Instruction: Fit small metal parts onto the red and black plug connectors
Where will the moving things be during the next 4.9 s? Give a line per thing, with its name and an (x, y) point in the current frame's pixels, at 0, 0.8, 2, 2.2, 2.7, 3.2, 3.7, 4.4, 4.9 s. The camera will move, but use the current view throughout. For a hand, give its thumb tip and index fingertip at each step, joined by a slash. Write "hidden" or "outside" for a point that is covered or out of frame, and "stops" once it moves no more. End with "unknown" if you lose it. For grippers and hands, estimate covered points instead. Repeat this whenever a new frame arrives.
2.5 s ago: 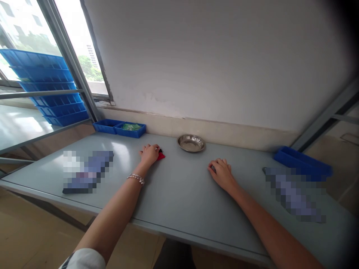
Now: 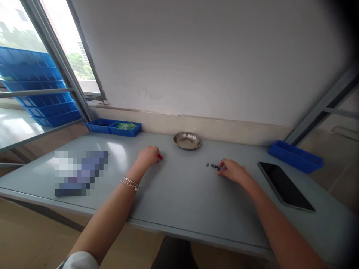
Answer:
red plug connector: (160, 157) (183, 154) (192, 164) stops
small metal part: (218, 168) (219, 166) (198, 165) (199, 164) (199, 164) (199, 166) stops
left hand: (158, 160)/(157, 158) (182, 156)/(182, 154) (193, 167)/(194, 166) stops
right hand: (218, 171)/(221, 168) (220, 169)/(220, 170) (198, 166)/(200, 167) (199, 166)/(200, 166) (199, 165)/(200, 165) (199, 168)/(199, 167) (198, 167)/(196, 170) (198, 166)/(199, 167) (198, 166)/(199, 174)

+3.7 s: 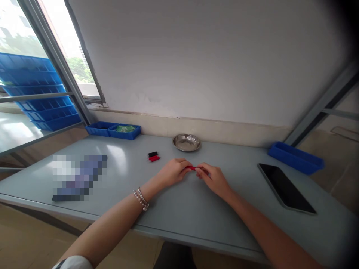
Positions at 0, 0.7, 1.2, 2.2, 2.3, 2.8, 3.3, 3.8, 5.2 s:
red plug connector: (191, 168) (191, 169) (191, 169) (192, 169) (192, 168) (192, 168) (152, 145) (151, 150) hidden
small metal part: (197, 169) (197, 170) (197, 169) (199, 168) (199, 168) (197, 168) (156, 143) (155, 149) hidden
left hand: (191, 169)/(193, 169) (192, 170)/(193, 170) (191, 170)/(193, 170) (192, 170)/(193, 169) (191, 169)/(193, 168) (192, 170)/(194, 170) (153, 145)/(151, 146) (150, 149)/(150, 150) (158, 159)/(159, 157)
right hand: (197, 170)/(195, 173) (197, 168)/(198, 170) (197, 168)/(199, 177) (198, 168)/(199, 175) (197, 170)/(197, 171) (198, 168)/(199, 175) (210, 166)/(217, 158) (211, 169)/(212, 167) (211, 164)/(213, 167)

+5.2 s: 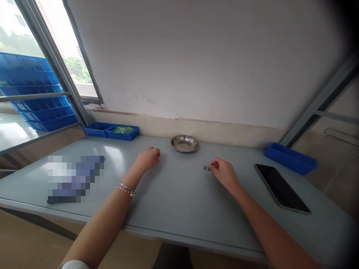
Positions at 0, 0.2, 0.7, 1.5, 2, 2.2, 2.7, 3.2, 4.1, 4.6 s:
red plug connector: hidden (156, 158) (169, 159) (191, 168) stops
small metal part: (212, 165) (213, 165) (204, 164) (198, 167) stops
left hand: (156, 160)/(158, 158) (155, 161)/(156, 159) (168, 161)/(166, 162) (191, 172)/(192, 171) (192, 173)/(193, 171) (191, 172)/(193, 171) (191, 173)/(193, 172) (192, 173)/(193, 174) (191, 172)/(193, 172) (190, 171)/(192, 170)
right hand: (209, 165)/(211, 168) (209, 164)/(210, 167) (202, 166)/(202, 166) (197, 168)/(196, 168) (195, 170)/(196, 170) (195, 172)/(197, 172) (195, 173)/(196, 173) (195, 170)/(200, 179) (196, 171)/(198, 175) (195, 171)/(197, 174)

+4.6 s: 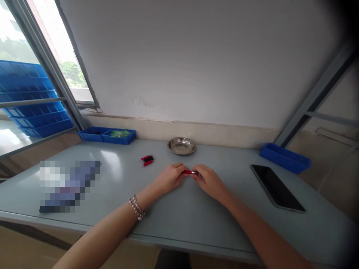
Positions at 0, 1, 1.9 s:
right hand: (192, 174)/(193, 177) (235, 153)/(237, 156) (292, 162)/(285, 170)

